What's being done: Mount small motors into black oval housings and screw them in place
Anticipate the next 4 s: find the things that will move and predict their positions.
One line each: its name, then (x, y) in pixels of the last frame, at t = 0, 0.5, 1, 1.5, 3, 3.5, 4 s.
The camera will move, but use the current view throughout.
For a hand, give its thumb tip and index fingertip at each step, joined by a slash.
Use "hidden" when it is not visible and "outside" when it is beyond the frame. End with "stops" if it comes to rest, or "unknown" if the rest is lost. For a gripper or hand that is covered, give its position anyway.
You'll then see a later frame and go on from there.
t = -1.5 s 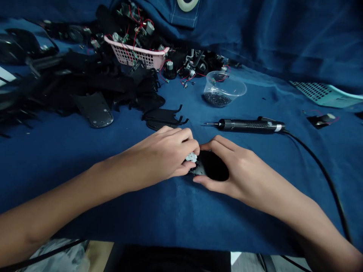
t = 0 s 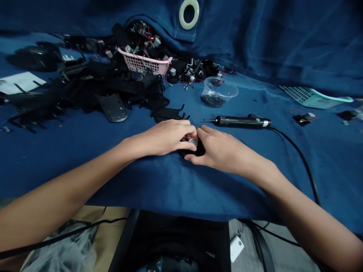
black oval housing: (196, 150) (197, 150) (198, 148) (206, 153) stops
right hand: (188, 155)/(195, 143) (188, 156)/(197, 145) (187, 158)/(195, 146) (204, 161)/(199, 143) (208, 164)/(197, 153) stops

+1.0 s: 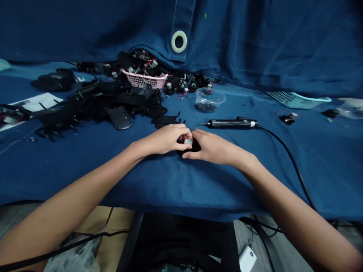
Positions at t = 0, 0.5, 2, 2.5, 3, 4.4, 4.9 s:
black oval housing: (193, 147) (199, 150) (196, 152) (197, 152) (197, 152) (196, 154) (203, 149)
left hand: (191, 147)/(189, 141) (191, 146)/(192, 142) (190, 146)/(192, 142) (191, 146)/(191, 142) (191, 146)/(191, 142) (194, 158)/(200, 138) (197, 160)/(198, 138)
right hand: (184, 156)/(191, 146) (198, 156)/(193, 141) (202, 159)/(192, 150) (202, 159)/(193, 149) (202, 158)/(193, 149) (201, 160)/(193, 148) (219, 123)/(215, 117)

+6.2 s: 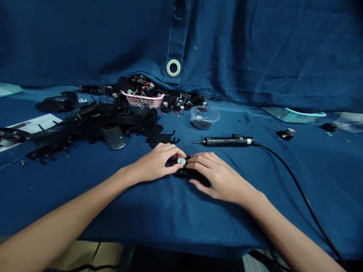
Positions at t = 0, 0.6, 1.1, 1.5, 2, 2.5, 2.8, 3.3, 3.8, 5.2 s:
black electric screwdriver: (227, 141) (227, 141) (227, 141) (227, 141) (227, 141) (227, 140) (237, 137) (240, 138) (241, 138) (242, 136)
left hand: (182, 165)/(185, 159) (180, 167)/(185, 161) (181, 180)/(188, 156) (182, 180)/(189, 157) (187, 185)/(187, 159) (203, 113)/(206, 113) (201, 128)/(204, 124) (203, 118)/(204, 121) (207, 116)/(206, 117) (182, 140)/(186, 138)
right hand: (194, 180)/(185, 170) (194, 179)/(184, 170) (195, 179)/(185, 170) (195, 179)/(185, 170) (225, 140)/(219, 140) (223, 133)/(225, 141) (233, 134)/(229, 138) (236, 134)/(232, 137) (236, 134)/(233, 138) (245, 129)/(239, 138)

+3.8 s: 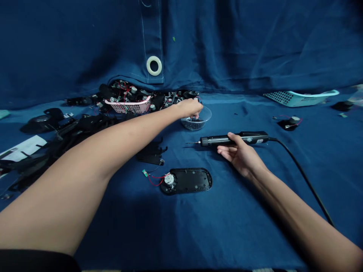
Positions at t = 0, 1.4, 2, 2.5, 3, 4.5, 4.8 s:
black electric screwdriver: (233, 140) (228, 146) (231, 143) (260, 136) hidden (188, 118) (187, 116)
tiny black screw: hidden (159, 163) (174, 147) (198, 132) hidden hidden hidden
left hand: (196, 116)/(195, 118) (153, 165)/(155, 164) (152, 146)/(159, 142) (195, 100)/(200, 99) (169, 205)/(174, 165) (173, 199)/(176, 173) (173, 199)/(175, 173)
right hand: (228, 136)/(225, 140) (230, 137)/(225, 148) (230, 137)/(225, 146) (268, 127)/(255, 139) unknown

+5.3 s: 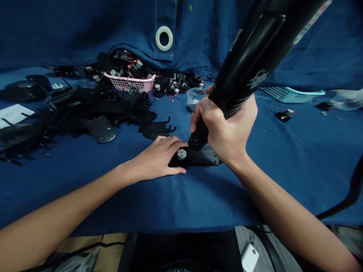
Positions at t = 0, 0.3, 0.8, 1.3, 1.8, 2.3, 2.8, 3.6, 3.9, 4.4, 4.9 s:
black electric screwdriver: (245, 64) (240, 67) (227, 71) (218, 68) (220, 71) (226, 71) (228, 72) (228, 75) (229, 75) (228, 77) (226, 76)
right hand: (199, 101)/(207, 93) (198, 102)/(204, 94) (182, 118)/(193, 103) (176, 114)/(199, 85) (181, 112)/(197, 94) (184, 112)/(198, 95) (188, 105)/(199, 93) (191, 113)/(187, 94) (194, 109)/(187, 93) (195, 116)/(185, 88) (193, 111)/(187, 87)

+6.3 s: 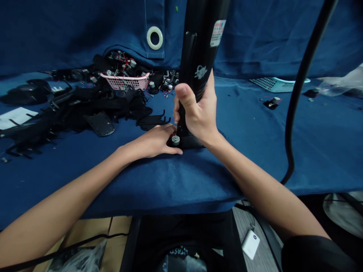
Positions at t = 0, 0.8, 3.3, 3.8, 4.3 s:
right hand: (179, 88)/(169, 76) (173, 92)/(173, 71) (171, 99)/(173, 77) (174, 97)/(176, 76) (170, 98)/(177, 73)

